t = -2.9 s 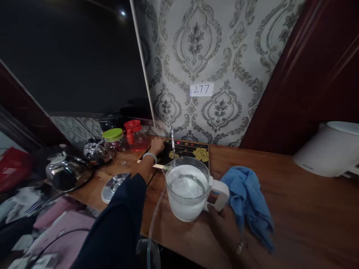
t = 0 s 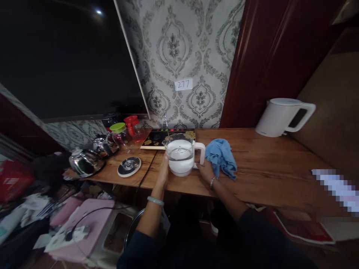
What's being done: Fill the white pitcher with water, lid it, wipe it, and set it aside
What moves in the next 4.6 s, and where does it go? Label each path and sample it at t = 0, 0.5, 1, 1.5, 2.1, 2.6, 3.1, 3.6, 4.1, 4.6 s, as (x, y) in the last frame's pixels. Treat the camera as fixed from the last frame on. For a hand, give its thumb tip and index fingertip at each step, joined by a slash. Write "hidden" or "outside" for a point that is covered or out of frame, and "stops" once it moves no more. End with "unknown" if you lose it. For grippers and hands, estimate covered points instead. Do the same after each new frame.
round white pitcher lid: (129, 166) (129, 166) (129, 166) (130, 167) (132, 165) (135, 164) (134, 162) (158, 148) (179, 149) (179, 147)

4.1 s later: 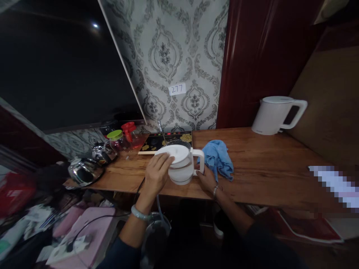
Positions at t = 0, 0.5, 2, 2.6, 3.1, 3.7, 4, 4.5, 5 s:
round white pitcher lid: (173, 154) (173, 152) (180, 149) (180, 149) (181, 148) (180, 149) (180, 149) (180, 145) (182, 148)
left hand: (167, 164)/(174, 159) (172, 165)/(175, 158) (179, 148)/(180, 146) (180, 145)/(178, 144) (181, 143)/(178, 140) (178, 148)/(179, 145) (180, 146)/(179, 146) (177, 141)/(175, 140) (179, 144)/(175, 141)

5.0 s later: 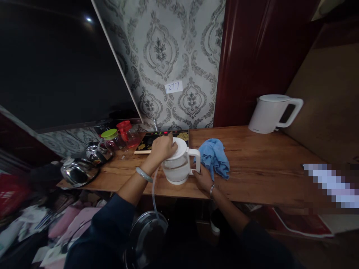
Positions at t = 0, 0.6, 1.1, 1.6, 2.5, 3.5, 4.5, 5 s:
left hand: (174, 143)/(171, 140) (169, 150)/(178, 149) (169, 147)/(174, 151) (170, 144)/(170, 148) (169, 148)/(174, 150) (169, 148)/(172, 148) (169, 149)/(171, 147) (176, 151)/(181, 140)

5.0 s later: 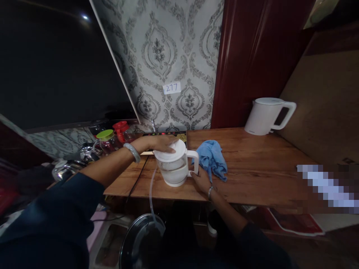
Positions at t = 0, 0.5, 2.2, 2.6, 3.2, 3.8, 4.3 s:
white and clear pitcher: (174, 170) (174, 170) hidden (176, 168) (185, 165) (185, 166) (194, 159)
round white pitcher lid: (172, 152) (172, 152) hidden (173, 149) (184, 145) stops
blue cloth: (212, 158) (212, 158) (209, 154) (213, 155) (234, 156) (150, 172) (177, 165)
right hand: (191, 172)/(189, 169) (191, 172)/(190, 169) (203, 166)/(202, 156) (217, 159)/(216, 153) (235, 161)/(244, 150) (195, 177)/(189, 161) (205, 149)/(200, 146)

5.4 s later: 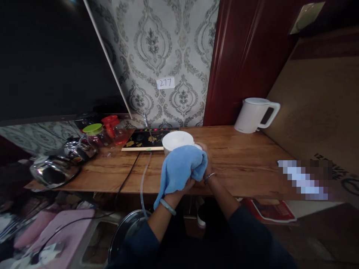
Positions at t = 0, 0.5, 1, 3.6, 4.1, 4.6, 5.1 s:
white and clear pitcher: (167, 152) (183, 157) (179, 160) (190, 159) (187, 160) stops
round white pitcher lid: (178, 140) (178, 141) (178, 141) (186, 140) stops
blue cloth: hidden (166, 172) (158, 155) hidden (170, 176) (183, 179) (183, 183)
right hand: (198, 150)/(194, 145) (198, 150)/(194, 144) (200, 146)/(196, 151) (215, 152)/(205, 158) (215, 152)/(205, 158) unknown

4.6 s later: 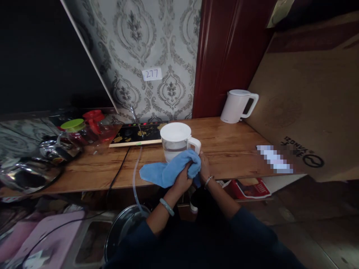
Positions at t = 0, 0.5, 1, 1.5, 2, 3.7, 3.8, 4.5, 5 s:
blue cloth: (174, 169) (175, 173) (213, 152) (193, 140) (199, 158) (187, 176) (184, 181) (157, 144) (162, 150)
left hand: (193, 173)/(196, 160) (194, 183)/(199, 175) (180, 154)/(184, 150) (174, 137)/(175, 129) (176, 137)/(176, 129) (185, 177)/(187, 174) (181, 178)/(182, 175) (156, 146)/(156, 143) (164, 147)/(165, 146)

